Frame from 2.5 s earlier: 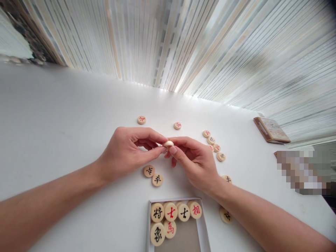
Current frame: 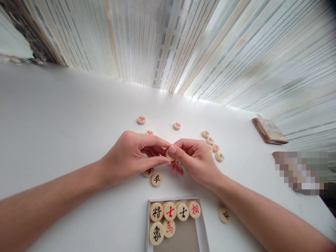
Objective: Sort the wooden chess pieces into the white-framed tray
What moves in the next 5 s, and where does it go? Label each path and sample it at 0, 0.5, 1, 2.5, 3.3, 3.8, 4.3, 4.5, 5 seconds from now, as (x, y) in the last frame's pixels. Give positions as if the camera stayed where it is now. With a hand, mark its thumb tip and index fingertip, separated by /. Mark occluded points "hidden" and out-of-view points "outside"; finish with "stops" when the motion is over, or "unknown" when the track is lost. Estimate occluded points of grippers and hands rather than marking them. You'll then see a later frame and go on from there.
wooden chess piece with red horse character: (171, 154) (171, 147) (169, 148) (174, 154) (181, 233) (172, 229) stops
left hand: (170, 160)/(180, 153) (169, 152)/(178, 146) (171, 153)/(176, 150) (178, 163)/(172, 151) (173, 161)/(174, 162) (173, 162)/(174, 162) (172, 161)/(173, 162) (171, 162)/(173, 163) (152, 133)/(156, 144)
right hand: (166, 151)/(169, 159) (164, 156)/(159, 147) (165, 155)/(158, 151) (172, 164)/(174, 161) (185, 251)/(185, 244) (178, 247)/(174, 241) (179, 248)/(172, 238) (185, 245)/(178, 239) (217, 139)/(214, 147)

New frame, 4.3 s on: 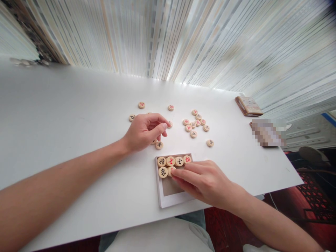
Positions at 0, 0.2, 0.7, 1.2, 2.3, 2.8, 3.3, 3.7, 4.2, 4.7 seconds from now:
left hand: (168, 128)/(169, 129) (168, 127)/(169, 129) (152, 111)/(156, 119) (152, 112)/(156, 121) (158, 116)/(160, 117) (155, 120)/(160, 115) (160, 124)/(163, 118) (160, 126)/(164, 120) (163, 126)/(165, 122) (163, 122)/(163, 121)
right hand: (178, 176)/(173, 175) (181, 174)/(177, 173) (197, 108)/(197, 116) (197, 113)/(197, 119) (193, 119)/(192, 124) (190, 121)/(190, 126) (187, 122)/(187, 127) stops

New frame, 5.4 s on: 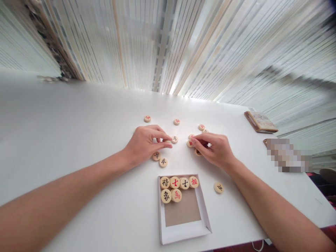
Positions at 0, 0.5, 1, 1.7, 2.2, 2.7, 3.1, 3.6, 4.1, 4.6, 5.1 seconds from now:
wooden chess piece with black horse character: (166, 141) (168, 135) (170, 130) (172, 132) (172, 132) (171, 130) (173, 131) (174, 133) stops
left hand: (173, 145)/(173, 142) (178, 134)/(171, 129) (176, 129)/(170, 132) (174, 133)/(174, 133) (174, 134)/(175, 130) (173, 133)/(173, 126) (175, 135)/(175, 127) (175, 138)/(176, 133) (175, 140)/(178, 135) (175, 139)/(176, 130) (172, 137)/(176, 133)
right hand: (193, 140)/(192, 144) (184, 123)/(180, 124) (169, 134)/(168, 132) (169, 135)/(172, 138) (171, 133)/(172, 137) (173, 130)/(168, 129) (171, 137)/(166, 129) (169, 141)/(174, 136) (169, 136)/(176, 138) (169, 141)/(171, 134) (168, 139)/(173, 138)

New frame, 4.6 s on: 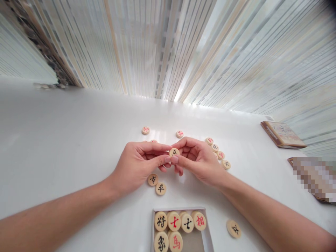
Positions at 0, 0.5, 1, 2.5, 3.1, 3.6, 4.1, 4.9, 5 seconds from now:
wooden chess piece with black horse character: (174, 153) (173, 155) (173, 153) (171, 146) (172, 151) (174, 157) (174, 157) stops
left hand: (177, 161)/(178, 150) (173, 158)/(178, 153) (177, 160)/(175, 152) (175, 148)/(173, 142) (176, 158)/(175, 143) (176, 163)/(179, 153) (178, 167)/(178, 154) (177, 166)/(178, 159) (176, 165)/(177, 157)
right hand: (168, 166)/(172, 154) (168, 163)/(175, 159) (169, 157)/(170, 154) (170, 158)/(166, 143) (171, 151)/(169, 159) (163, 170)/(171, 164) (173, 156)/(176, 167) (169, 170)/(176, 172) (168, 170)/(175, 171)

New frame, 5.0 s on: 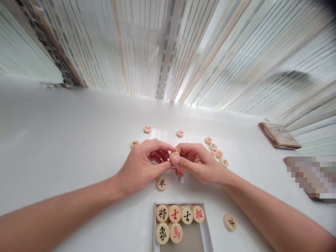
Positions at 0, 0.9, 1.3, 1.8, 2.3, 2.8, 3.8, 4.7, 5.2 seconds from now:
wooden chess piece with black horse character: (174, 157) (181, 165) (184, 170) (183, 174) (209, 239) (191, 240) (187, 230) stops
left hand: (176, 162)/(177, 154) (172, 168)/(179, 176) (172, 172)/(183, 168) (181, 173)/(183, 163) (177, 168)/(180, 167) (174, 164)/(178, 169) (166, 154)/(172, 161) (168, 149)/(167, 150) (176, 157)/(175, 157)
right hand: (169, 166)/(176, 167) (173, 183)/(174, 168) (181, 181)/(182, 171) (184, 184)/(180, 175) (211, 249)/(205, 235) (198, 251)/(193, 251) (217, 222)/(212, 220) (173, 162)/(174, 155) (169, 169)/(172, 155)

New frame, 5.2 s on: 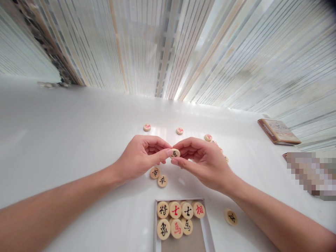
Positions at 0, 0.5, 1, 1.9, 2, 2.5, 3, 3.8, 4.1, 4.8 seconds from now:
left hand: (176, 154)/(174, 154) (174, 154)/(173, 156) (173, 154)/(179, 146) (174, 162)/(185, 154) (175, 160)/(183, 152) (172, 156)/(181, 148) (174, 165)/(181, 155) (173, 156)/(174, 151) (173, 154)/(174, 150) (177, 157)/(178, 147)
right hand: (169, 166)/(171, 152) (171, 157)/(172, 157) (174, 152)/(170, 148) (169, 160)/(175, 163) (171, 155)/(174, 161) (169, 165)/(171, 154) (169, 164)/(175, 163) (171, 159)/(169, 150) (175, 154)/(172, 147) (176, 159)/(172, 144)

